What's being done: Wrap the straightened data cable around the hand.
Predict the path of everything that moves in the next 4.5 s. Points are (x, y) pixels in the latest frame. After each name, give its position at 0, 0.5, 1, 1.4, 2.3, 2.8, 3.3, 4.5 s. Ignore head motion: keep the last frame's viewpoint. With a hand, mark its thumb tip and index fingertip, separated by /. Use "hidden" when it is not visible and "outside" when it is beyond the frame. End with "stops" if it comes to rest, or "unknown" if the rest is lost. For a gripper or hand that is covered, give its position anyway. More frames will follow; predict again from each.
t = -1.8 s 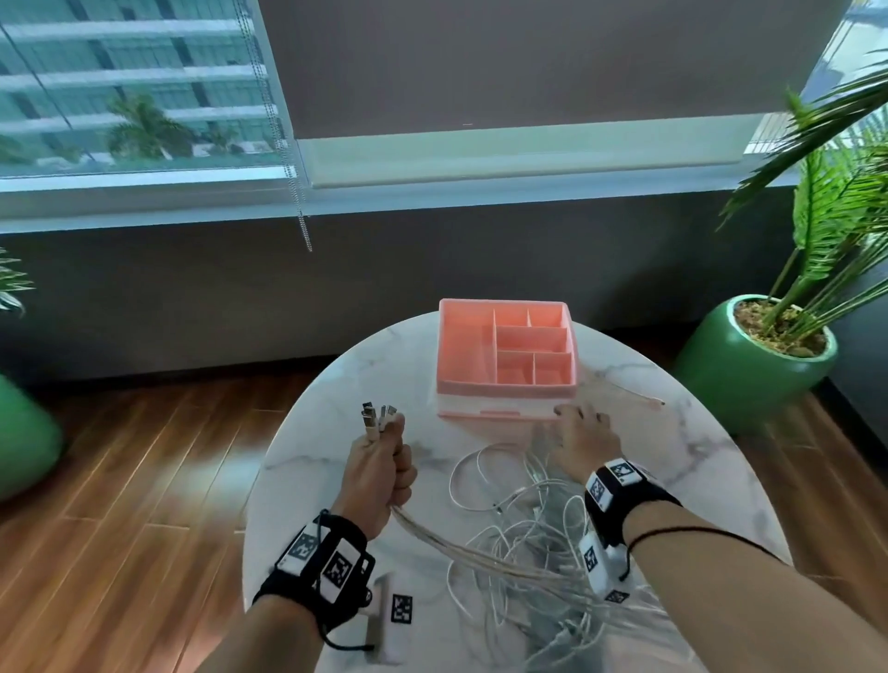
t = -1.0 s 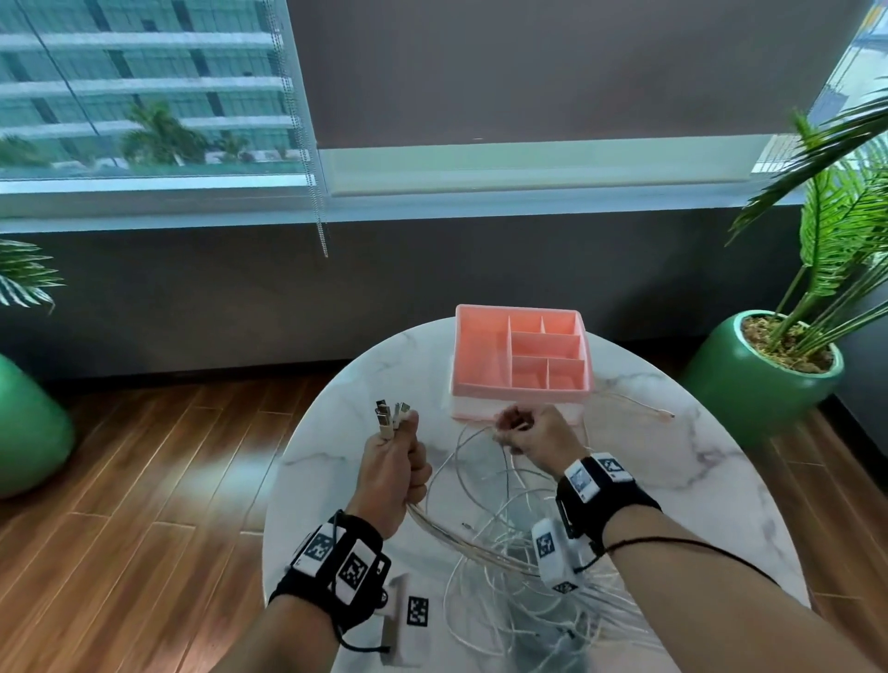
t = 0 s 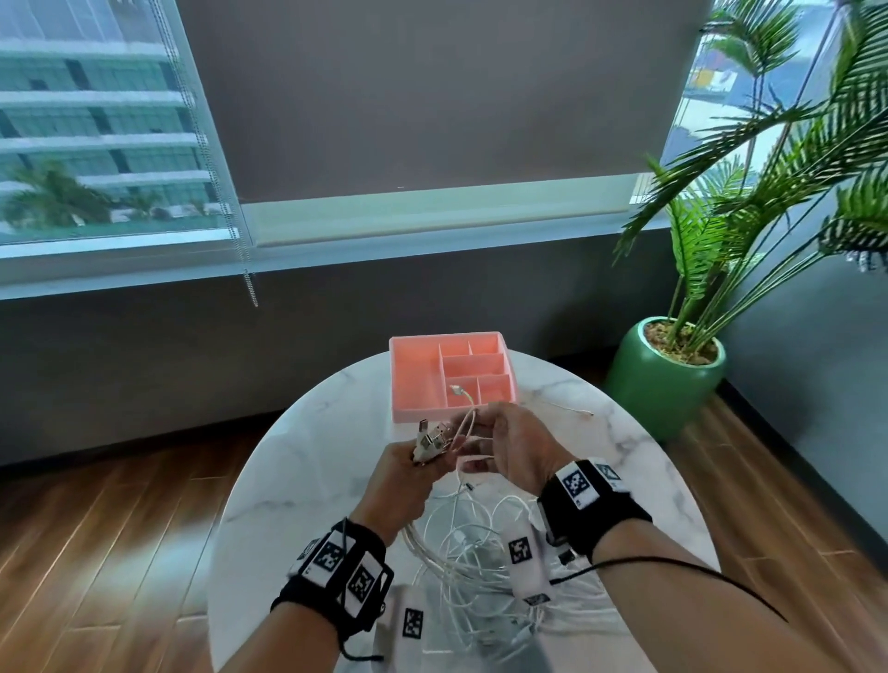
bundle of white data cables: (427, 555) (431, 533) (440, 529) (434, 545) (421, 508) (407, 519) (442, 529) (428, 518)
white data cable: (469, 423) (488, 448) (466, 461) (492, 442) (456, 477) (500, 449) (444, 409) (523, 376)
left hand: (452, 454)/(449, 469) (408, 436)/(411, 425) (451, 435)/(452, 425) (432, 438)/(441, 451) (345, 413)/(350, 423) (301, 387)/(316, 419) (424, 402)/(414, 417) (355, 376)/(365, 394)
right hand: (476, 415)/(452, 429) (557, 415)/(543, 420) (488, 382)/(472, 422) (474, 373)/(451, 392) (480, 494)/(479, 504) (545, 451)/(542, 460) (463, 352)/(456, 369) (581, 387)/(579, 420)

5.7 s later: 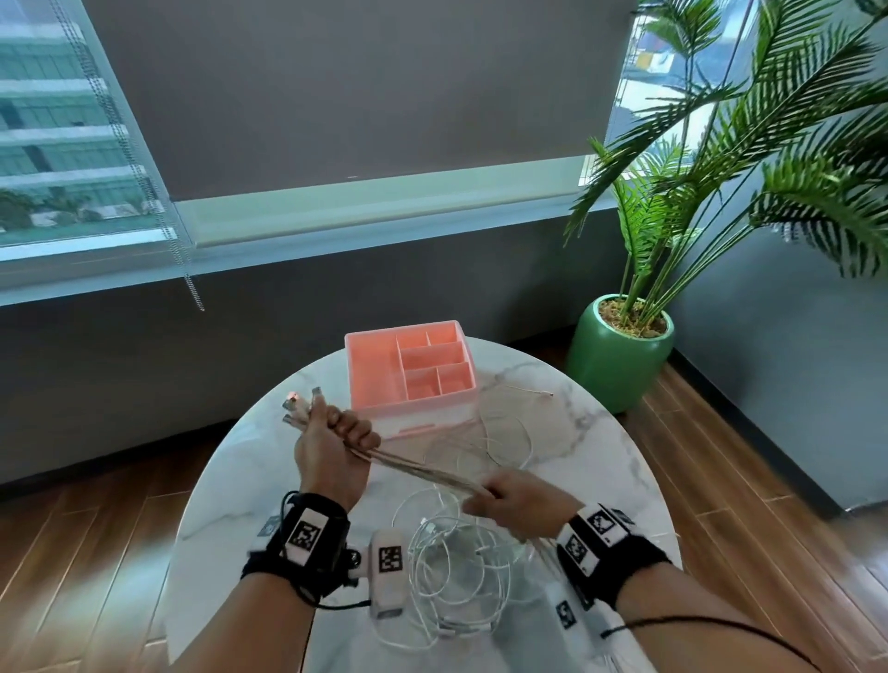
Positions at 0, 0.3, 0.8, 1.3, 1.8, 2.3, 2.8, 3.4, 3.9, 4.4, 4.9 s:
bundle of white data cables: (423, 472) (442, 518) (480, 533) (426, 569) (394, 571) (409, 513) (414, 511) (410, 537) (420, 522) (404, 528) (399, 532)
white data cable: hidden (483, 455) (483, 455) (470, 465) (436, 469) (443, 378) (447, 452) (488, 395) (419, 462) (451, 426) (480, 342)
left hand: (319, 392)/(330, 423) (306, 436)/(313, 465) (354, 466)/(357, 499) (358, 480)/(355, 515) (333, 479)/(333, 514) (369, 426)/(392, 442) (359, 434)/(364, 451) (344, 419)/(340, 444) (411, 414)/(417, 426) (395, 412)/(407, 435) (344, 409)/(365, 419)
right hand: (459, 503)/(487, 513) (582, 562)/(603, 569) (637, 514)/(663, 531) (476, 463)/(487, 471) (449, 471)/(450, 478) (428, 380)/(441, 371) (485, 439)/(486, 438) (549, 371)/(526, 372) (422, 471)/(420, 486) (468, 440)/(470, 449) (549, 305)/(565, 344)

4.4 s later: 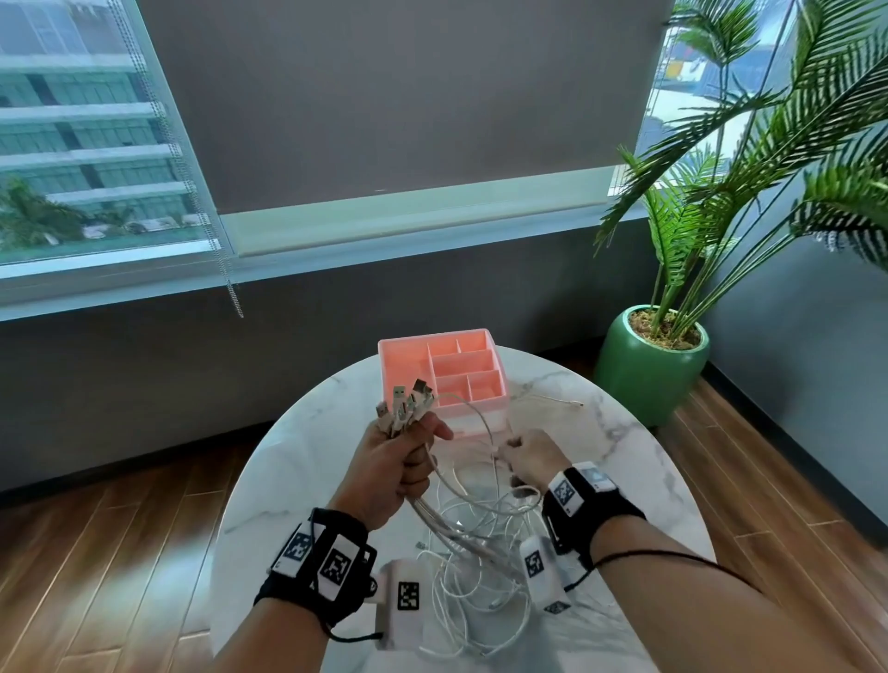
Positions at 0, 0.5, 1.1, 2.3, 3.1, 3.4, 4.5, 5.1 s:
bundle of white data cables: (441, 527) (434, 533) (447, 492) (416, 592) (432, 571) (438, 555) (430, 535) (434, 541)
white data cable: (486, 430) (515, 349) hidden hidden hidden hidden hidden hidden
white data cable: hidden hidden hidden (491, 529) (480, 505) (456, 462) (421, 473) (460, 458)
left hand: (433, 414)/(444, 437) (382, 411)/(402, 422) (403, 394)/(409, 423) (349, 473)/(344, 497) (374, 449)/(366, 474) (392, 424)/(397, 450) (365, 432)/(371, 447) (338, 419)/(335, 445)
right hand: (499, 446)/(501, 455) (583, 313)/(600, 352) (433, 493)/(438, 457) (547, 510)/(582, 515) (491, 485)/(498, 488) (450, 413)/(457, 430) (425, 487)/(432, 495) (502, 416)/(509, 419)

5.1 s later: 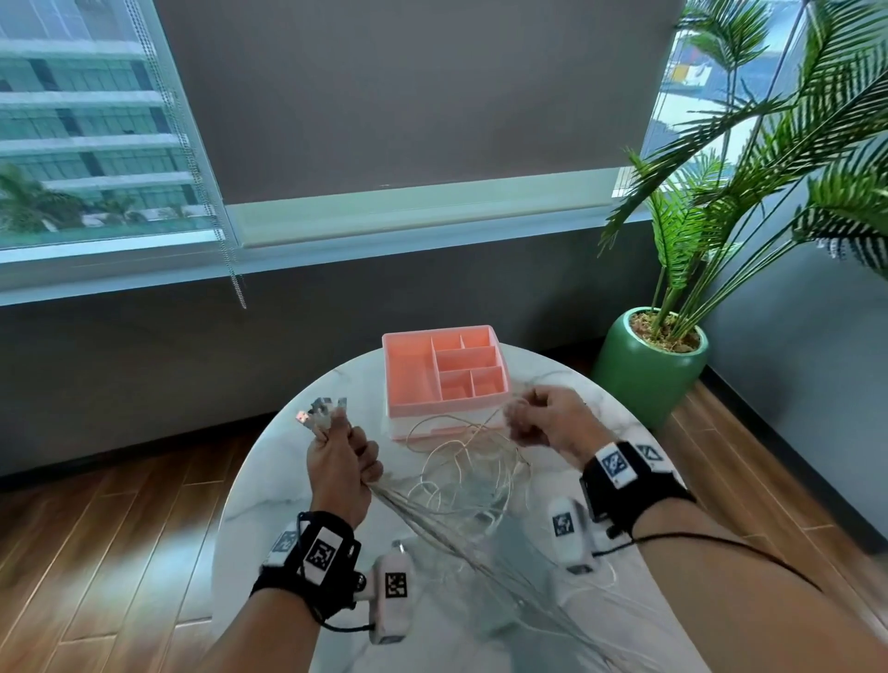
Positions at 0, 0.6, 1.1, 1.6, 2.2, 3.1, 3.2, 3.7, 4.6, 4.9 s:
bundle of white data cables: (437, 531) (443, 537) (437, 550) (423, 548) (431, 533) (417, 527) (421, 531) (426, 541) (442, 487) (450, 494)
white data cable: (465, 451) (460, 489) (457, 492) (478, 466) (445, 472) (472, 415) (484, 296) (538, 357) hidden hidden
left hand: (344, 410)/(342, 435) (434, 424)/(428, 429) (444, 452)/(436, 448) (381, 439)/(374, 434) (403, 416)/(397, 412) (363, 417)/(354, 417) (379, 422)/(369, 420) (387, 428)/(379, 425) (386, 386)/(399, 404) (334, 393)/(348, 410)
right hand: (507, 410)/(513, 414) (445, 452)/(444, 436) (447, 446)/(464, 424) (564, 410)/(555, 419) (439, 453)/(419, 441) (533, 371)/(526, 388) (538, 311)/(528, 325) (590, 334)/(589, 357) (447, 524)/(461, 530) (587, 606)/(615, 613)

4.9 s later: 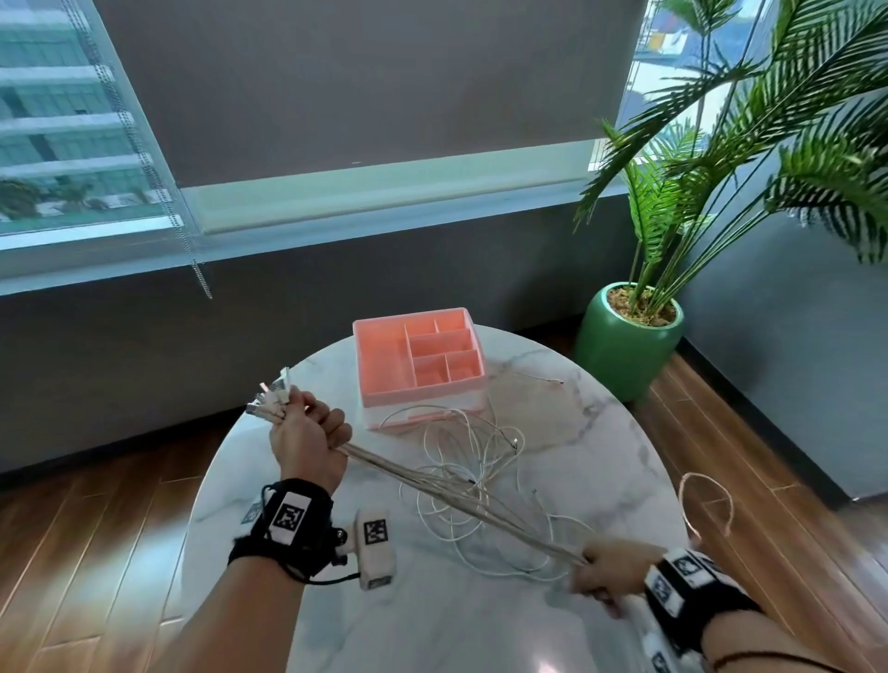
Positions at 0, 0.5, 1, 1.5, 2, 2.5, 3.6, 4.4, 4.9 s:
bundle of white data cables: (423, 484) (471, 490) (414, 533) (396, 538) (417, 527) (431, 568) (410, 516) (427, 523) (420, 515)
white data cable: (472, 458) (472, 458) (472, 458) (414, 457) (401, 409) (449, 423) (434, 439) (425, 431) (458, 444)
left hand: (296, 387)/(311, 405) (349, 436)/(349, 460) (342, 445)/(339, 468) (338, 448)/(337, 472) (356, 429)/(366, 450) (401, 475)/(406, 488) (355, 419)/(369, 426) (373, 436)/(364, 448) (376, 418)/(386, 439)
right hand: (565, 586)/(592, 591) (619, 487)/(653, 498) (472, 441)/(479, 447) (446, 442)/(444, 451) (438, 387)/(437, 386) (507, 378)/(502, 380) (383, 487)/(385, 484) (421, 386)/(433, 386) (385, 446)/(393, 452)

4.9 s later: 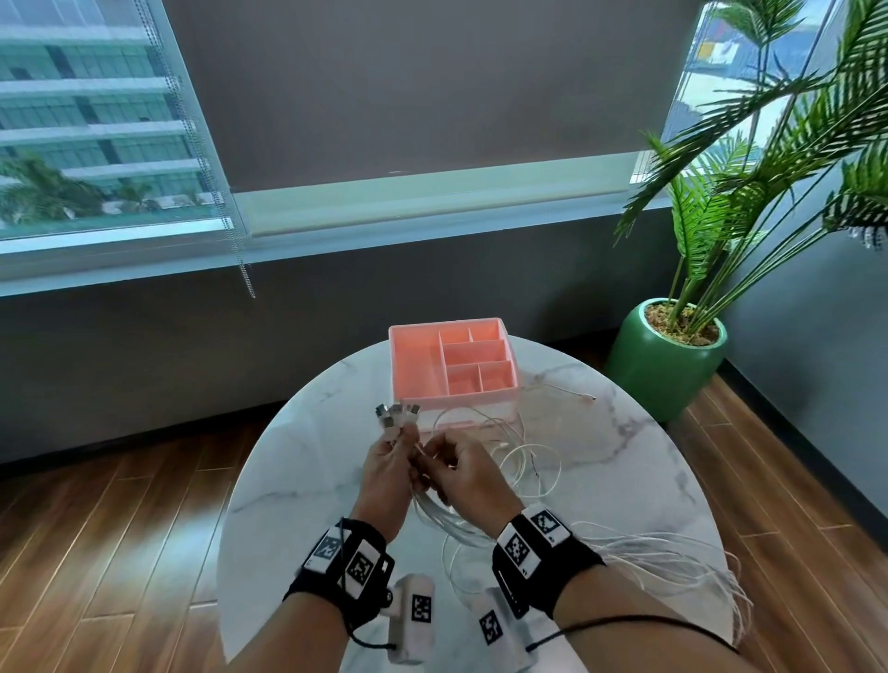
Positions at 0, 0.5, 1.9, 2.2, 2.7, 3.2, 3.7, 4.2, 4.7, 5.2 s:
bundle of white data cables: (451, 525) (456, 525) (459, 539) (464, 548) (465, 542) (465, 545) (469, 518) (472, 562) (481, 545) (486, 532)
white data cable: (506, 458) (491, 465) (496, 411) (520, 382) (543, 378) (529, 391) (485, 432) (553, 307) (593, 339) (668, 428)
left hand: (411, 423)/(420, 445) (373, 419)/(373, 443) (448, 449)/(436, 452) (433, 463)/(425, 459) (415, 458)/(412, 456) (411, 457)/(412, 443) (454, 429)/(451, 415) (428, 480)/(428, 478) (404, 455)/(401, 451) (389, 407)/(390, 433)
right hand: (419, 452)/(426, 459) (521, 463)/(510, 464) (515, 388)/(500, 366) (571, 369)/(559, 333) (604, 349)/(585, 354) (570, 368)/(554, 378) (494, 446)/(480, 449) (627, 256)/(624, 277) (662, 320)/(647, 316) (718, 375)/(714, 379)

